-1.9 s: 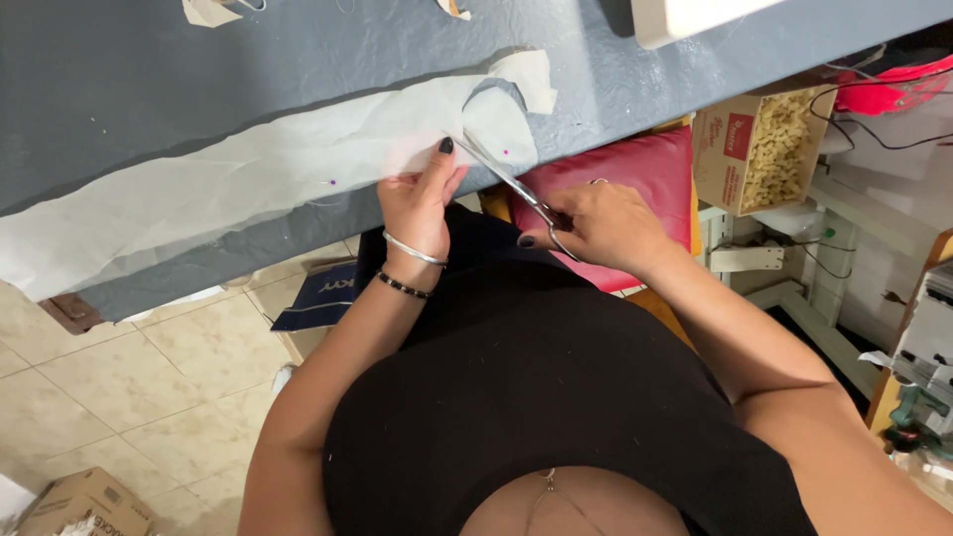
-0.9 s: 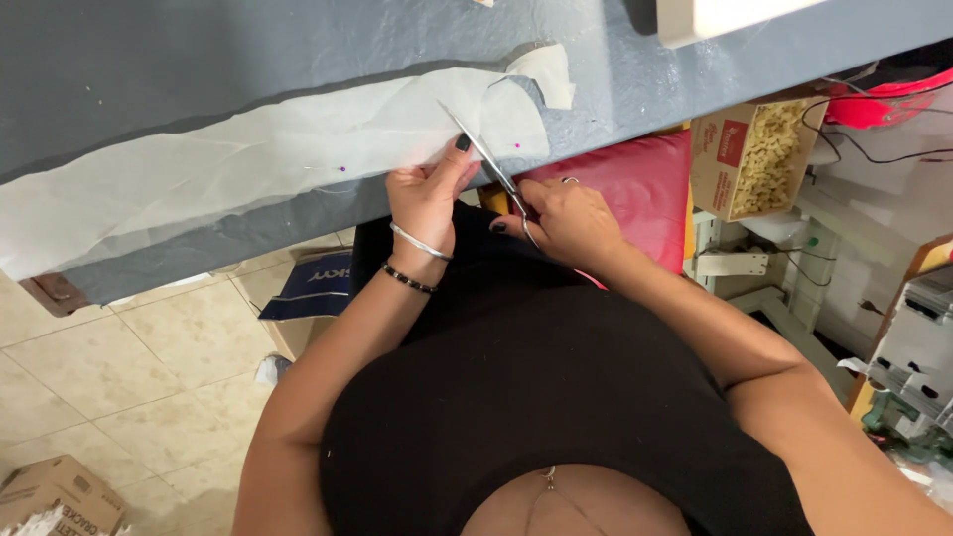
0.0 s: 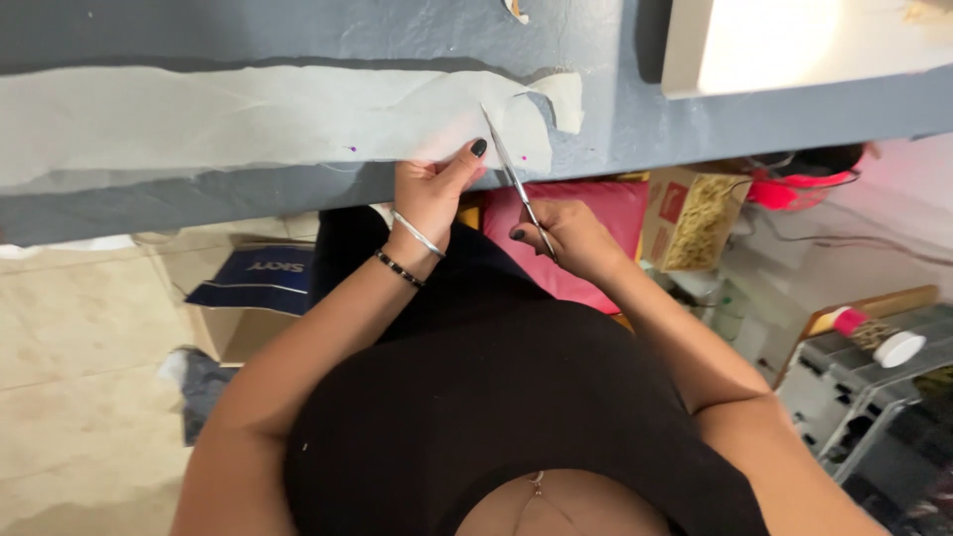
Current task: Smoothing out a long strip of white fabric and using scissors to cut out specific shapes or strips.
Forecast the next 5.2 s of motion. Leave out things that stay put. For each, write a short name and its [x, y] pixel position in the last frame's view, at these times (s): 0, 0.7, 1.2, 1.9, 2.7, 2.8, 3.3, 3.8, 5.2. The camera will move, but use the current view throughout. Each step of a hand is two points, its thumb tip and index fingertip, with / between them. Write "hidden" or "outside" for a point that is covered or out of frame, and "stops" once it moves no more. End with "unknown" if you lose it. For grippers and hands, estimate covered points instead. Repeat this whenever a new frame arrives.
long white fabric strip: [286, 115] [290, 118] [293, 117] [277, 111] [279, 118] [277, 119] [259, 133] [243, 153] [246, 172]
metal scissors: [515, 179] [520, 165] [529, 161] [532, 146] [523, 139] [524, 140] [518, 158] [491, 194] [488, 198]
left hand: [485, 144]/[471, 130] [486, 161]/[479, 148] [488, 158]/[478, 140] [454, 124]/[428, 94] [448, 142]/[426, 102] [445, 146]/[424, 105] [419, 182]/[407, 141] [386, 236]/[385, 199] [340, 240]/[343, 214]
right hand: [508, 230]/[534, 242] [518, 211]/[541, 226] [533, 208]/[562, 220] [540, 194]/[569, 203] [530, 191]/[559, 189] [533, 191]/[561, 188] [540, 214]/[559, 199] [522, 251]/[539, 232] [516, 248]/[531, 228]

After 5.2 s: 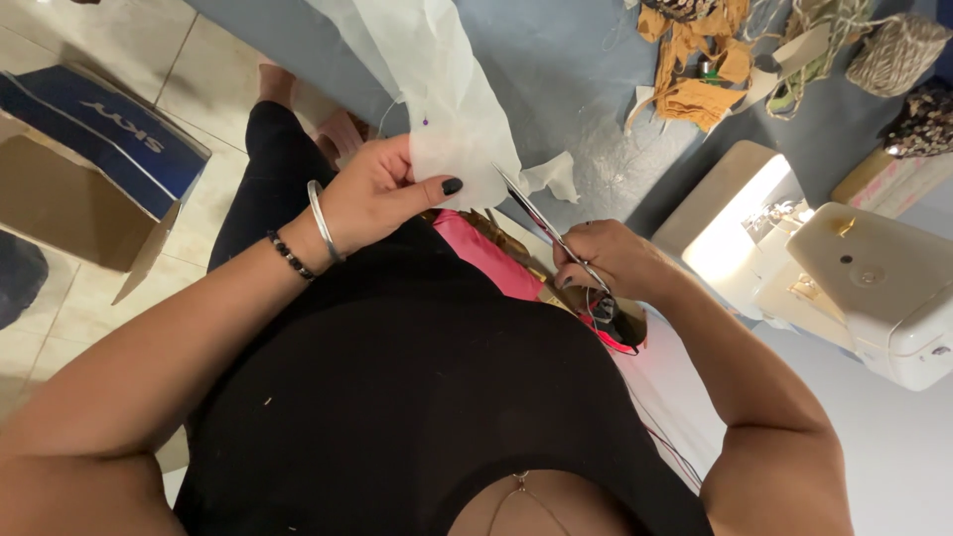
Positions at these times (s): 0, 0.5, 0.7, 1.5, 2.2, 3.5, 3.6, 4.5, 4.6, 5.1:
long white fabric strip: [424, 60] [413, 58] [408, 56] [395, 55] [391, 56] [398, 57] [401, 57] outside outside outside
metal scissors: [548, 229] [533, 227] [529, 227] [518, 223] [506, 209] [502, 207] [504, 208] [729, 110] [741, 90] [628, 133]
left hand: [458, 182]/[471, 162] [435, 197]/[452, 178] [426, 197]/[444, 179] [400, 202]/[417, 194] [392, 205]/[402, 204] [402, 206]/[415, 208] [406, 205]/[417, 206] [575, 150]/[578, 142] [590, 135]/[585, 91] [615, 108]/[594, 115]
right hand: [554, 281]/[561, 272] [539, 284]/[550, 265] [538, 281]/[552, 261] [535, 275]/[547, 260] [532, 263]/[553, 238] [530, 255]/[549, 232] [529, 257]/[548, 233] [690, 122]/[693, 149] [711, 104]/[751, 117] [583, 157]/[588, 168]

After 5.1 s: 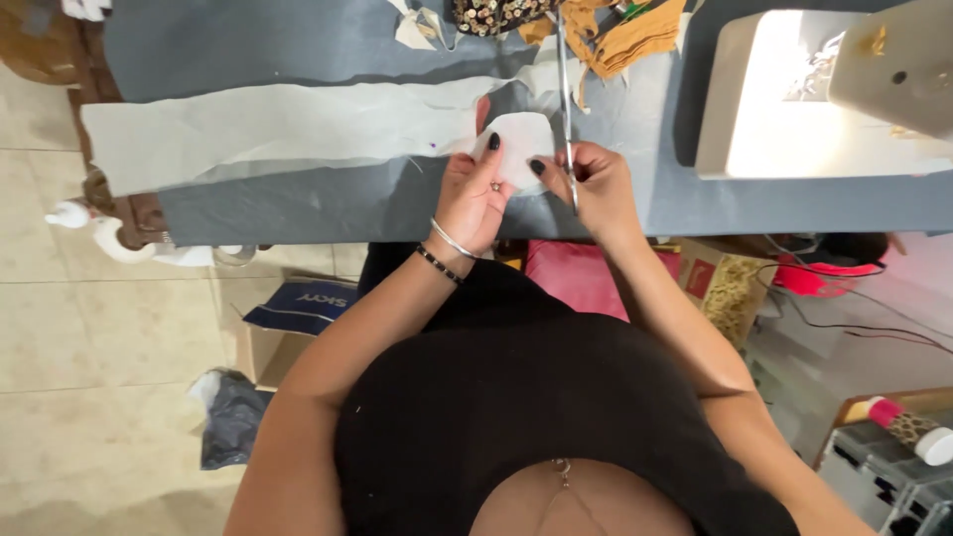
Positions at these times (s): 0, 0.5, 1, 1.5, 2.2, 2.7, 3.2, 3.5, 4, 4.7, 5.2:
long white fabric strip: [328, 125] [339, 166] [359, 165] [382, 166] [371, 160] [359, 160] [356, 156] [369, 154] [368, 154] [367, 159] [360, 156]
metal scissors: [566, 119] [607, 190] [567, 202] [535, 225] [548, 236] [539, 241] [508, 237] [506, 238] [506, 234] [498, 225] [498, 222]
left hand: [504, 130]/[498, 143] [458, 187]/[466, 181] [458, 170]/[432, 149] [472, 178]/[459, 169] [471, 183]/[449, 161] [450, 191]/[433, 174] [452, 187]/[434, 175] [469, 183]/[446, 172] [471, 188]/[449, 175] [479, 193]/[459, 183] [477, 190]/[460, 178]
right hand: [539, 163]/[554, 166] [584, 237]/[602, 233] [546, 223]/[553, 232] [534, 255]/[551, 275] [551, 269]/[566, 287] [541, 281]/[554, 288] [508, 280]/[532, 278] [507, 282]/[533, 280] [504, 275]/[530, 272] [486, 258]/[509, 265] [489, 259]/[510, 272]

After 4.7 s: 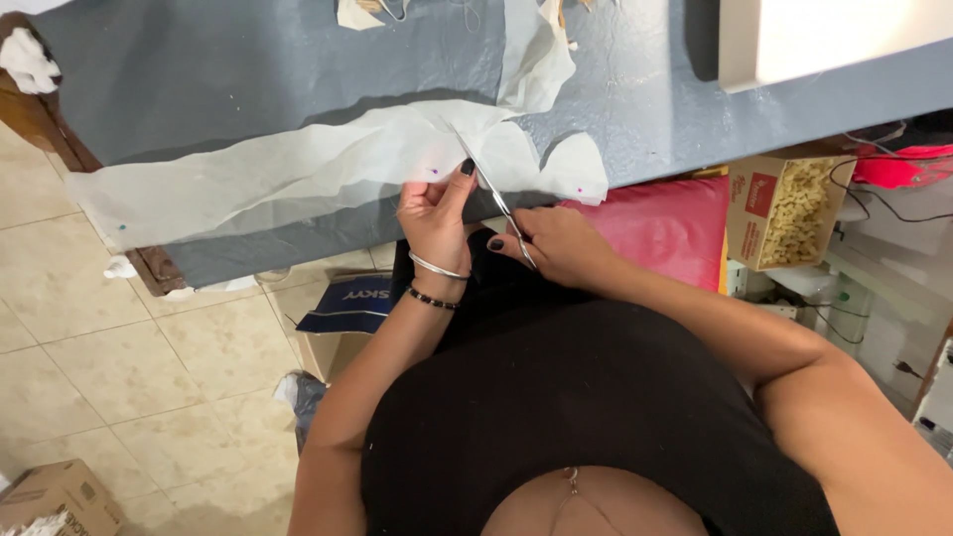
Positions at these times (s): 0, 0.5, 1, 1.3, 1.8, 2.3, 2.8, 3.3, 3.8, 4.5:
long white fabric strip: [345, 164] [338, 162] [327, 169] [311, 168] [301, 166] [280, 175] [292, 175] [298, 182] [303, 180] [305, 180]
metal scissors: [499, 199] [497, 196] [493, 191] [493, 179] [513, 166] [514, 155] [509, 156] [503, 148] [493, 161] [498, 149]
left hand: [471, 170]/[449, 163] [468, 167]/[448, 158] [467, 169]/[452, 166] [473, 172]/[462, 165] [475, 176]/[465, 167] [416, 153]/[396, 142] [416, 164]/[392, 143] [408, 177]/[389, 152] [411, 178]/[390, 154] [414, 187]/[398, 160]
right hand: [493, 239]/[521, 239] [495, 239]/[523, 247] [489, 229]/[514, 238] [488, 216]/[519, 229] [514, 206]/[545, 209] [525, 202]/[547, 199] [527, 205]/[548, 196] [520, 198]/[544, 187] [504, 200]/[535, 194] [514, 193]/[547, 181]

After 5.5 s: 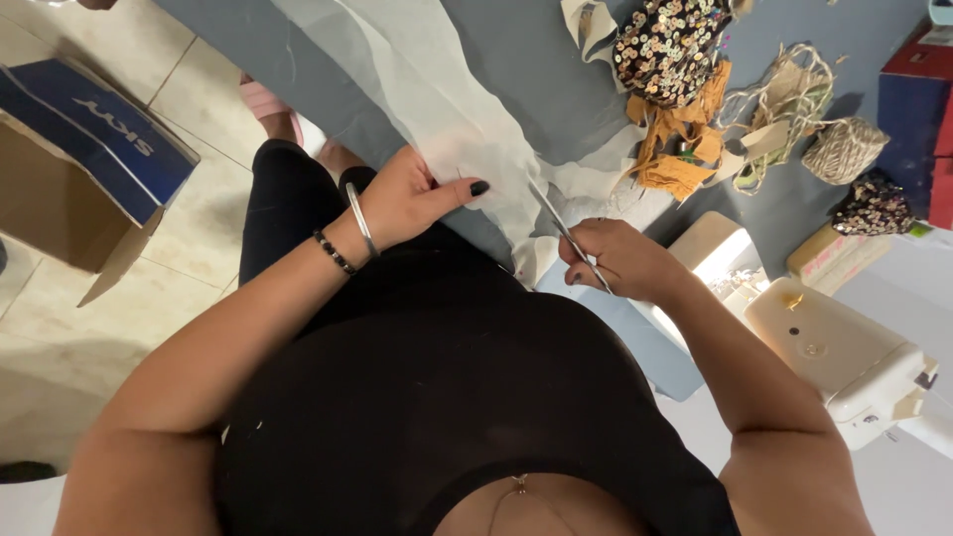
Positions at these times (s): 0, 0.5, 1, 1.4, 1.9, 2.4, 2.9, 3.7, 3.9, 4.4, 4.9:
long white fabric strip: [410, 60] [398, 53] [407, 68] [415, 75] [402, 78] [404, 85] [404, 87] [403, 88] [405, 89] [407, 84] [385, 33]
metal scissors: [566, 234] [575, 198] [576, 200] [580, 189] [578, 180] [566, 171] [562, 163] [544, 162] [549, 160] [556, 165] [617, 142]
left hand: [481, 185]/[492, 154] [477, 192]/[490, 161] [472, 195]/[485, 165] [449, 189]/[458, 167] [443, 202]/[449, 179] [452, 208]/[455, 190] [448, 209]/[443, 200] [451, 215]/[438, 211] [452, 214]/[446, 210] [455, 208]/[438, 206] [459, 192]/[470, 168]
right hand: [561, 277]/[571, 267] [586, 250]/[598, 240] [589, 241]/[601, 232] [597, 228]/[620, 214] [606, 225]/[631, 202] [597, 205]/[622, 184] [603, 201]/[639, 161] [585, 194]/[629, 137] [589, 191]/[631, 136] [604, 190]/[643, 147] [600, 209]/[617, 163]

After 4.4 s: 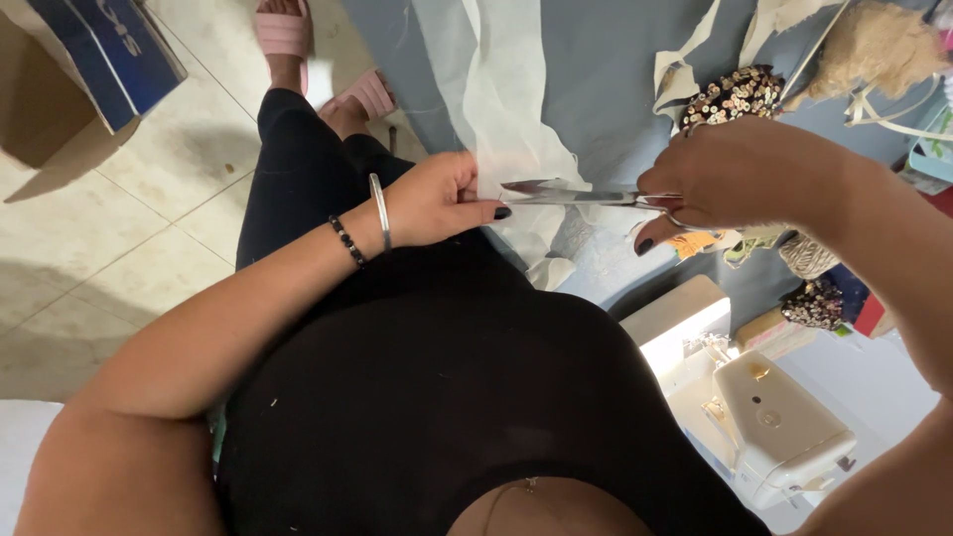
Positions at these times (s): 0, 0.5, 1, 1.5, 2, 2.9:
long white fabric strip: [496, 80] [490, 25] outside [490, 11] [524, 82] [530, 102]
metal scissors: [608, 198] [675, 194] [592, 188] [572, 226] [606, 290] [532, 277]
left hand: [504, 213]/[488, 206] [512, 198]/[526, 178] [534, 138]/[538, 108] [510, 54]/[499, 20] [513, 117]/[506, 126] [547, 195]/[549, 159]
right hand: [649, 234]/[693, 205] [647, 251]/[666, 213] [558, 208]/[577, 220] [546, 261]/[594, 247] [606, 300]/[616, 297] [518, 312]/[516, 326]

